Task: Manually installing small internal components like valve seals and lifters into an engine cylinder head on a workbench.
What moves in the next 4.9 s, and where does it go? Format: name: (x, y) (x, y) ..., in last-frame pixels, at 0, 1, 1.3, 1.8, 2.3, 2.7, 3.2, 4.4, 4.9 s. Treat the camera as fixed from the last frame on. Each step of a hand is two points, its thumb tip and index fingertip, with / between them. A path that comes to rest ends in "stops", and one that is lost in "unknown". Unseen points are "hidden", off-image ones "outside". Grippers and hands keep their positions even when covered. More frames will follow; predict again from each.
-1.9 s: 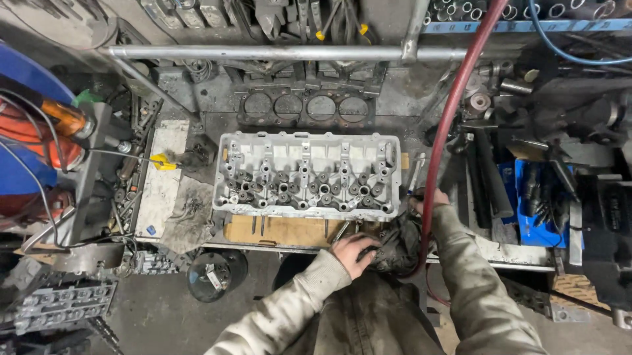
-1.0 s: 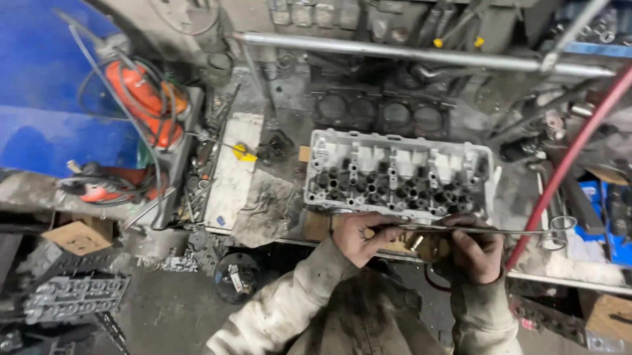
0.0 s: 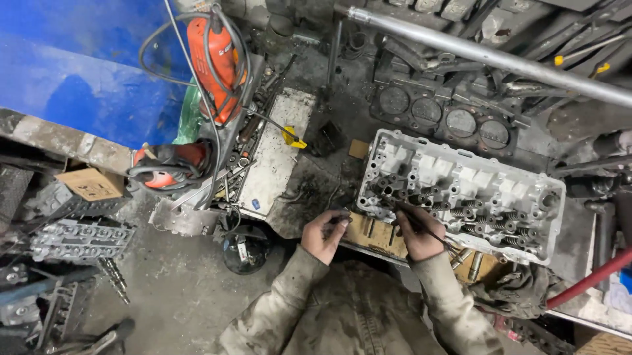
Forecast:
long metal forceps: (425, 229) (434, 262) (416, 290) (438, 296) (441, 287) (444, 288) (439, 280) (421, 268) (389, 258)
small dark rocker arm with lifter: (336, 221) (380, 206) (373, 190) (376, 209) (377, 210) (377, 208) hidden hidden hidden
small dark rocker arm with lifter: hidden hidden hidden hidden hidden hidden (380, 251) (364, 240) (368, 250)
left hand: (344, 223)/(345, 214) (390, 215)/(389, 200) (385, 198)/(379, 182) (375, 218)/(381, 203) (372, 217)/(381, 204) (365, 215)/(382, 202) (401, 257)/(406, 247) (376, 246)/(371, 238) (379, 255)/(376, 250)
right hand: (399, 216)/(399, 205) (410, 245)/(407, 232) (403, 276)/(402, 263) (419, 281)/(416, 269) (428, 281)/(421, 270) (427, 278)/(422, 267) (439, 282)/(434, 271) (413, 266)/(399, 260) (387, 261)/(391, 245)

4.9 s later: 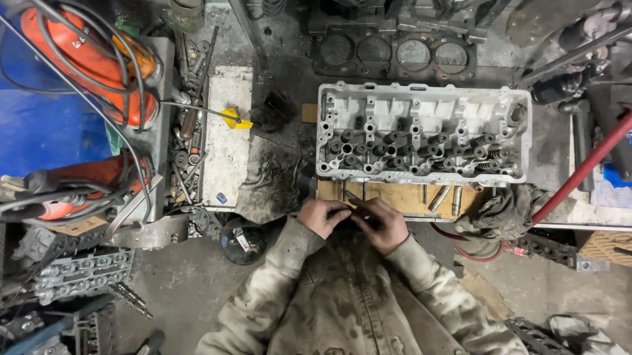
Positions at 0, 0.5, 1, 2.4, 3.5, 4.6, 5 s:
small dark rocker arm with lifter: (338, 211) (339, 209) (343, 205) (352, 147) (344, 157) hidden hidden
small dark rocker arm with lifter: hidden hidden hidden (247, 194) (266, 189) (326, 191) (344, 192)
left hand: (348, 212)/(347, 208) (342, 210)/(342, 206) (343, 205)/(341, 201) (252, 188)/(251, 181) (273, 188)/(266, 182) (330, 193)/(327, 184) (329, 195)/(325, 188)
right hand: (356, 217)/(356, 200) (352, 217)/(350, 207) (352, 208)/(352, 200) (345, 154)/(353, 148) (340, 163)/(346, 153) (340, 191)/(344, 187) (340, 191)/(343, 186)

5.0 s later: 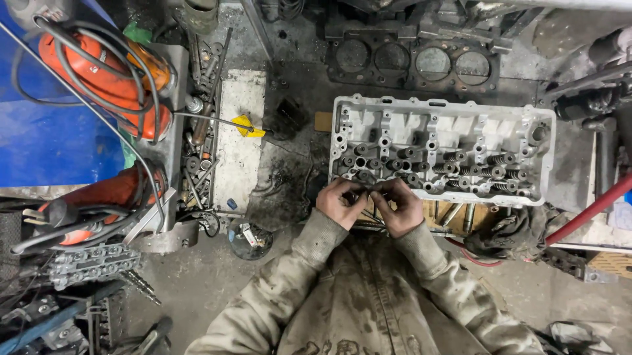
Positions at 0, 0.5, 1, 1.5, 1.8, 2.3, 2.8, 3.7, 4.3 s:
small dark rocker arm with lifter: (379, 193) (368, 170) (366, 168) (365, 168) (359, 170) (373, 173) hidden hidden hidden
small dark rocker arm with lifter: (350, 197) (335, 191) (331, 190) (330, 191) (326, 193) (341, 163) (341, 160) hidden hidden
left hand: (364, 196)/(360, 188) (350, 186)/(345, 179) (345, 184)/(341, 178) (343, 185)/(339, 181) (340, 186)/(336, 181) (347, 159)/(341, 151) (342, 178)/(345, 159) (262, 195)/(258, 187) (273, 185)/(268, 170)
right hand: (375, 192)/(378, 187) (378, 179)/(369, 172) (379, 183)/(373, 174) (377, 176)/(368, 168) (372, 181)/(366, 173) (384, 191)/(372, 176) (385, 187)/(380, 178) (311, 234)/(303, 222) (286, 177)/(283, 166)

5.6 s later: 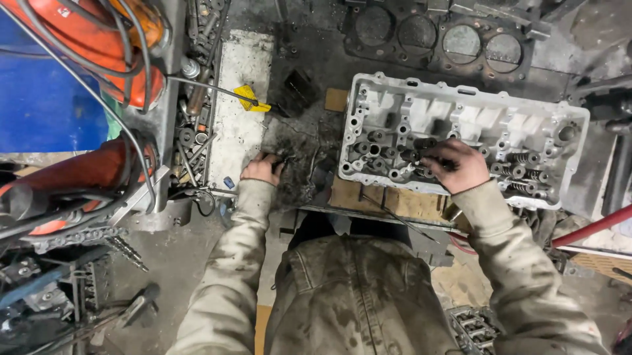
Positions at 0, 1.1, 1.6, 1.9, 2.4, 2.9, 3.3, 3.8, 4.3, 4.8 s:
small dark rocker arm with lifter: hidden hidden hidden hidden (294, 157) (303, 167) (409, 183) (401, 157) (409, 154) (402, 167)
small dark rocker arm with lifter: hidden hidden hidden hidden (283, 161) (274, 167) (323, 190) (347, 182) (343, 181) (357, 176)
left hand: (281, 165)/(276, 158) (286, 167)/(279, 154) (286, 164)/(279, 153) (290, 169)/(281, 151) (284, 167)/(277, 154) (288, 166)/(282, 158) (339, 191)/(336, 181) (363, 183)/(358, 171) (361, 183)/(355, 174) (371, 176)/(369, 167)
right hand: (429, 162)/(431, 151) (430, 166)/(431, 153) (429, 161)/(428, 148) (316, 207)/(314, 195) (293, 158)/(294, 147) (292, 166)/(294, 159) (394, 183)/(397, 174) (396, 160)/(398, 152) (397, 151)/(396, 142) (393, 168)/(395, 156)

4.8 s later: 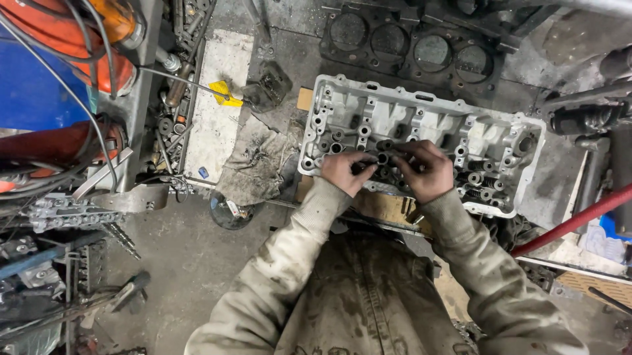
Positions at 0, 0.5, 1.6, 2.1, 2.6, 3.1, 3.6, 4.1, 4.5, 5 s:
small dark rocker arm with lifter: (405, 158) (406, 178) (408, 176) (410, 178) hidden hidden hidden hidden hidden hidden
small dark rocker arm with lifter: (360, 167) (380, 176) (370, 172) hidden hidden hidden hidden hidden hidden hidden
small dark rocker arm with lifter: hidden hidden hidden hidden hidden hidden (295, 166) (388, 211) (431, 193) (424, 198)
left hand: (373, 167)/(373, 158) (385, 177)/(388, 167) (379, 181)/(378, 173) (366, 184)/(365, 174) (270, 176)/(261, 170) (281, 170)/(272, 165) (282, 172)/(271, 160) (282, 173)/(269, 171) (281, 174)/(269, 172) (280, 175)/(273, 165)
right hand: (396, 159)/(399, 147) (401, 176)/(405, 169) (401, 173)/(404, 165) (405, 177)/(406, 166) (323, 220)/(321, 208) (290, 163)/(293, 151) (290, 170)/(298, 155) (370, 209)/(376, 201) (417, 193)/(429, 190) (409, 199)/(416, 196)

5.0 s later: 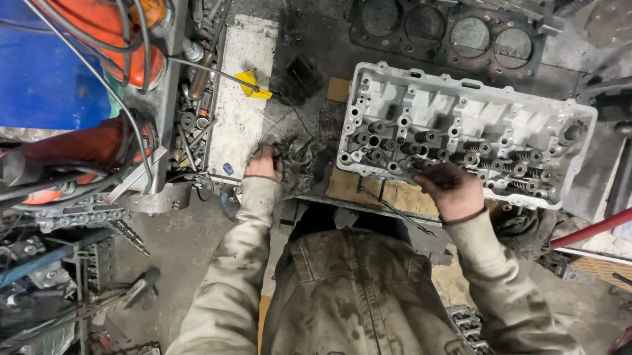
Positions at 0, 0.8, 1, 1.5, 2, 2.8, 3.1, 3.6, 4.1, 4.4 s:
small dark rocker arm with lifter: (434, 177) (503, 190) (494, 189) (495, 177) hidden hidden hidden hidden hidden hidden
left hand: (280, 162)/(272, 153) (474, 175)/(474, 166) (466, 168)/(467, 158) (463, 160)/(460, 155) (292, 160)/(289, 151) (296, 146)/(286, 143) (296, 147)/(290, 142) (309, 148)/(304, 139) (302, 146)/(300, 136) (298, 145)/(294, 137)
right hand: (419, 179)/(426, 175) (498, 196)/(511, 180) (486, 195)/(502, 175) (483, 188)/(501, 172) (328, 191)/(324, 179) (308, 143)/(307, 133) (314, 143)/(311, 130) (317, 138)/(316, 131) (316, 139)/(308, 132) (309, 141)/(309, 134)

